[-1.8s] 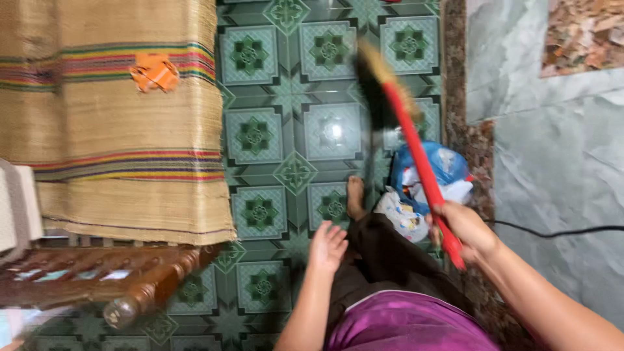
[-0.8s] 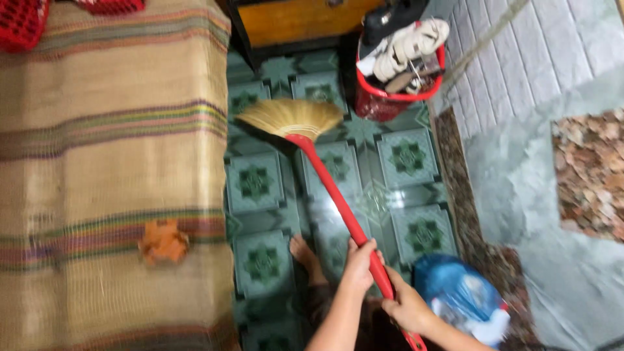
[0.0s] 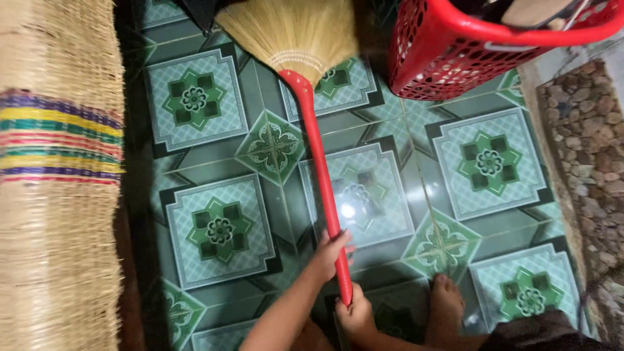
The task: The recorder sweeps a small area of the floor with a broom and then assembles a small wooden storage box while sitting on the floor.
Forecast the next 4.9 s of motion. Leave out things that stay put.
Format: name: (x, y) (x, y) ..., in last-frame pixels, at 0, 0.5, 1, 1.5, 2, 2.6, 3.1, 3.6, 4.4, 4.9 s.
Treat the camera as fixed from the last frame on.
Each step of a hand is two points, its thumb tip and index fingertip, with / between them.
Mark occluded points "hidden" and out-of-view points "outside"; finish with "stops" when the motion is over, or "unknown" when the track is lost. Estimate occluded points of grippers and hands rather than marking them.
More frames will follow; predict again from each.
straw broom with red handle: (313, 132) (355, 111) (349, 102) (385, 95) (350, 102) (334, 123) (383, 107) (317, 108) (324, 67) (354, 82)
left hand: (347, 233)/(340, 231) (339, 189)/(328, 179) (347, 181)/(343, 174) (352, 174)/(344, 168) (358, 170)/(352, 169) (355, 171)/(353, 172) (382, 179)/(375, 166) (360, 172)/(350, 161) (347, 169)/(344, 164) (363, 172)/(358, 166)
right hand: (341, 299)/(344, 284) (348, 178)/(355, 171) (360, 164)/(361, 161) (380, 135)/(388, 126) (368, 178)/(376, 174) (358, 218)/(361, 200) (379, 177)/(384, 169) (358, 200)/(358, 183) (355, 154)/(358, 142) (385, 178)/(387, 161)

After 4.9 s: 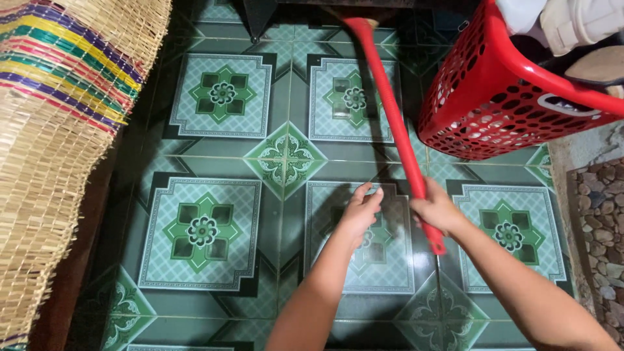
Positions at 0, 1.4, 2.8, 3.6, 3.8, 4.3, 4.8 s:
straw broom with red handle: (378, 70) (199, 156) (226, 51) (245, 28) (267, 61) (286, 113) (285, 131)
open wooden box body: hidden hidden hidden hidden (213, 60) (222, 157) (222, 157)
wooden lid panel with white label: hidden hidden hidden hidden (209, 56) (194, 157) (202, 164)
left hand: (382, 191)/(372, 185) (269, 175)/(249, 180) (258, 161)/(262, 160) (245, 156)/(253, 155) (243, 157)/(251, 158) (268, 189)/(273, 195) (198, 186)/(198, 194)
right hand: (411, 204)/(413, 181) (363, 268)/(361, 248) (334, 137)/(332, 140) (299, 122)/(300, 117) (385, 163)/(381, 164) (441, 242)/(418, 207) (406, 233)/(407, 219)

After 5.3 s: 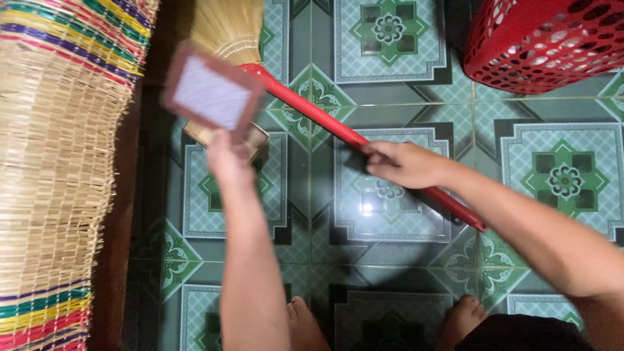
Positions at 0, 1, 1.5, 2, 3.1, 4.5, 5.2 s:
open wooden box body: (234, 138) (236, 122) (316, 133) (342, 156) (445, 84) (408, 129) (406, 169)
wooden lid panel with white label: (213, 93) (455, 163) (459, 167) (462, 168) (486, 199) stops
small wooden side panel: hidden hidden hidden (289, 143) (335, 112) (326, 105) (372, 106)
left hand: (221, 130)/(225, 131) (221, 126)/(221, 128) (271, 147)/(280, 140) (282, 146)/(290, 154) (327, 125)/(334, 129) (342, 135)/(343, 117) (361, 166)/(367, 129)
right hand: (372, 176)/(364, 155) (477, 171)/(470, 171) (480, 172)/(474, 172) (481, 173)/(475, 174) (444, 140)/(448, 131) (456, 177)/(449, 166) (527, 144)/(524, 135)

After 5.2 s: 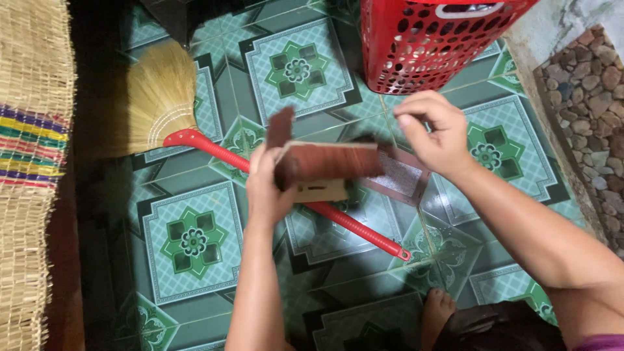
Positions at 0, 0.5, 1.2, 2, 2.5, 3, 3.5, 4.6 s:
open wooden box body: (327, 171) (325, 168) (290, 150) (263, 150) (266, 147) (285, 138) (280, 131) (271, 127)
wooden lid panel with white label: (397, 175) (397, 175) (397, 175) (386, 150) (397, 123) (438, 43) (528, 61) (529, 104)
small wooden side panel: (280, 128) (345, 101) (400, 157) (414, 198) (428, 176) (439, 160) (426, 155) hidden
left hand: (292, 181)/(282, 148) (286, 174)/(281, 146) (251, 166)/(260, 153) (213, 171)/(229, 153) (215, 169)/(231, 150) (238, 157)/(231, 139) (227, 164)/(228, 137) (215, 165)/(230, 126)
right hand: (404, 119)/(400, 112) (365, 106)/(370, 100) (416, 159)/(423, 153) (386, 197)/(391, 146) (413, 143)/(418, 140) (446, 98)/(435, 84) (459, 110)/(451, 96) (421, 131)/(412, 129)

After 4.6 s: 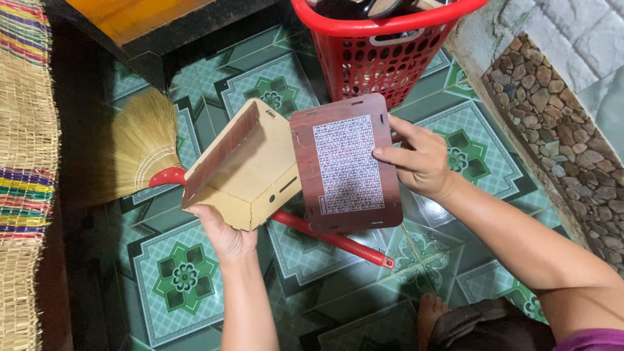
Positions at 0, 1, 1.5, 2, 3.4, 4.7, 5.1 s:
open wooden box body: (246, 166) (244, 168) (259, 172) (266, 185) (286, 176) (298, 182) (292, 188)
wooden lid panel with white label: (346, 164) (362, 165) (343, 196) stops
small wooden side panel: hidden (393, 217) (375, 150) (328, 176) (352, 145) (358, 151) hidden
left hand: (192, 210)/(208, 169) (187, 207)/(204, 172) (200, 203)/(217, 170) (208, 212)/(226, 177) (225, 189)/(233, 169) (235, 221)/(247, 185) (250, 234)/(236, 180)
right hand: (387, 151)/(376, 151) (380, 177)/(386, 181) (394, 115)/(373, 135) (346, 168)/(344, 166) (360, 155)/(348, 147) (361, 161)/(352, 117) (336, 190)/(330, 140)

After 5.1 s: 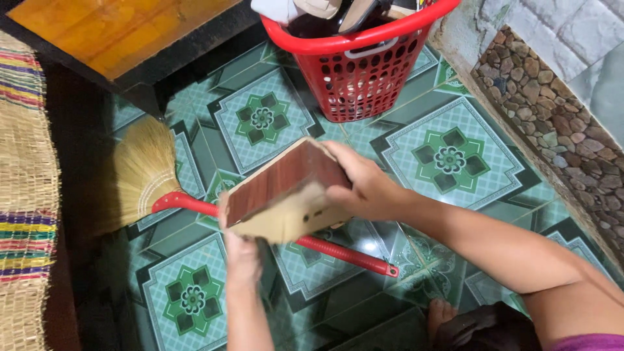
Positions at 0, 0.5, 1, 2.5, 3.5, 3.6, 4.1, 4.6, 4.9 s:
open wooden box body: (286, 192) (296, 202) (280, 200) (322, 199) (322, 207) (309, 206) (305, 213) (308, 211) (290, 219)
small wooden side panel: hidden hidden hidden (356, 169) (362, 176) (362, 177) (345, 210) (337, 224) (335, 229)
left hand: (246, 240)/(233, 187) (315, 236)/(254, 162) (273, 235)/(233, 186) (331, 232)/(264, 187) (325, 256)/(288, 215) (299, 253)/(268, 217) (283, 249)/(270, 209) (308, 240)/(295, 193) (250, 210)/(238, 186)
right hand: (328, 191)/(320, 142) (305, 233)/(290, 165) (347, 227)/(314, 120) (371, 194)/(337, 144) (368, 217)/(336, 151) (367, 239)/(334, 138) (333, 249)/(322, 176) (327, 249)/(302, 189) (310, 146)/(305, 129)

